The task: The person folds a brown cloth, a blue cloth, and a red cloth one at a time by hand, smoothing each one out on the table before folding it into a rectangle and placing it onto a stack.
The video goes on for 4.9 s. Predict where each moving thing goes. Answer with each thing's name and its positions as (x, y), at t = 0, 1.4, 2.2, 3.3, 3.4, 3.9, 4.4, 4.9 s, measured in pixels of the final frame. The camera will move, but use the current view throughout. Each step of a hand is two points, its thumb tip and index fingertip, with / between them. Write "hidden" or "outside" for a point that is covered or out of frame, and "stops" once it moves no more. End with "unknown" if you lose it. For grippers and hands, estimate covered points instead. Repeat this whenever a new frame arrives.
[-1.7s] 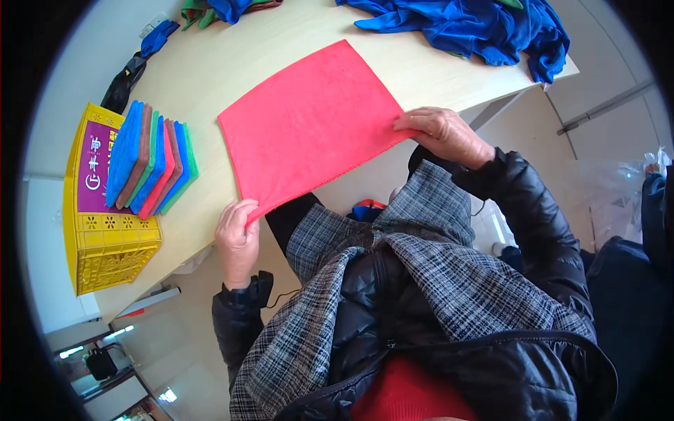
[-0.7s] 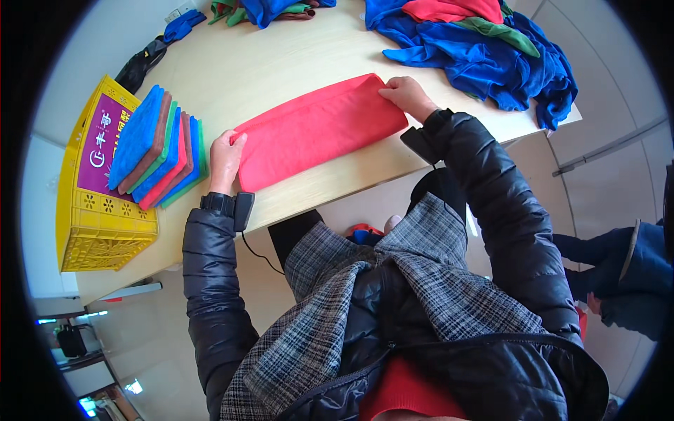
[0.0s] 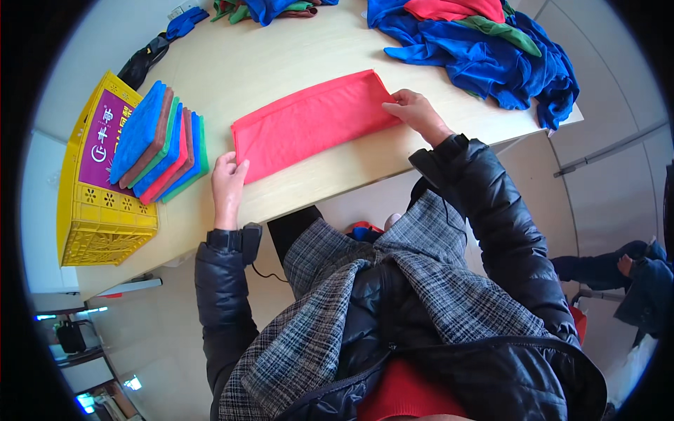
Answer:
red cloth: (314, 123) (311, 123) (307, 103) (301, 146) (306, 145) (314, 150) (306, 148) (305, 143)
left hand: (246, 160)/(237, 152) (222, 139)/(208, 126) (213, 134)/(204, 119) (226, 171)/(218, 156) (229, 175)/(221, 160) unknown
right hand: (382, 106)/(388, 103) (396, 84)/(393, 83) (389, 70)/(387, 69) (379, 122)/(382, 111) (379, 125)/(381, 114) (376, 126)/(380, 116) (370, 114)/(374, 104) (363, 108)/(364, 96)

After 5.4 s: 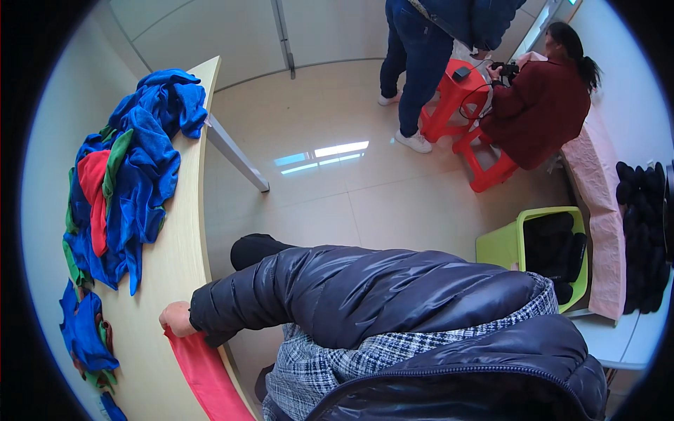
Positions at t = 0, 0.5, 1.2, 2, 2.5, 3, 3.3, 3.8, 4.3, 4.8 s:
red cloth: (206, 379) (207, 380) (216, 371) (211, 375) (211, 371) (212, 369) (207, 367) (199, 359) (207, 368) (207, 368)
right hand: (179, 328)/(168, 330) (179, 329)/(169, 329) (180, 313)/(170, 315) (185, 316)/(175, 304) (202, 323)/(186, 315) (206, 318)/(187, 309) (207, 320)/(187, 310) (196, 307)/(178, 301) (199, 361)/(181, 347) (192, 342)/(169, 329)

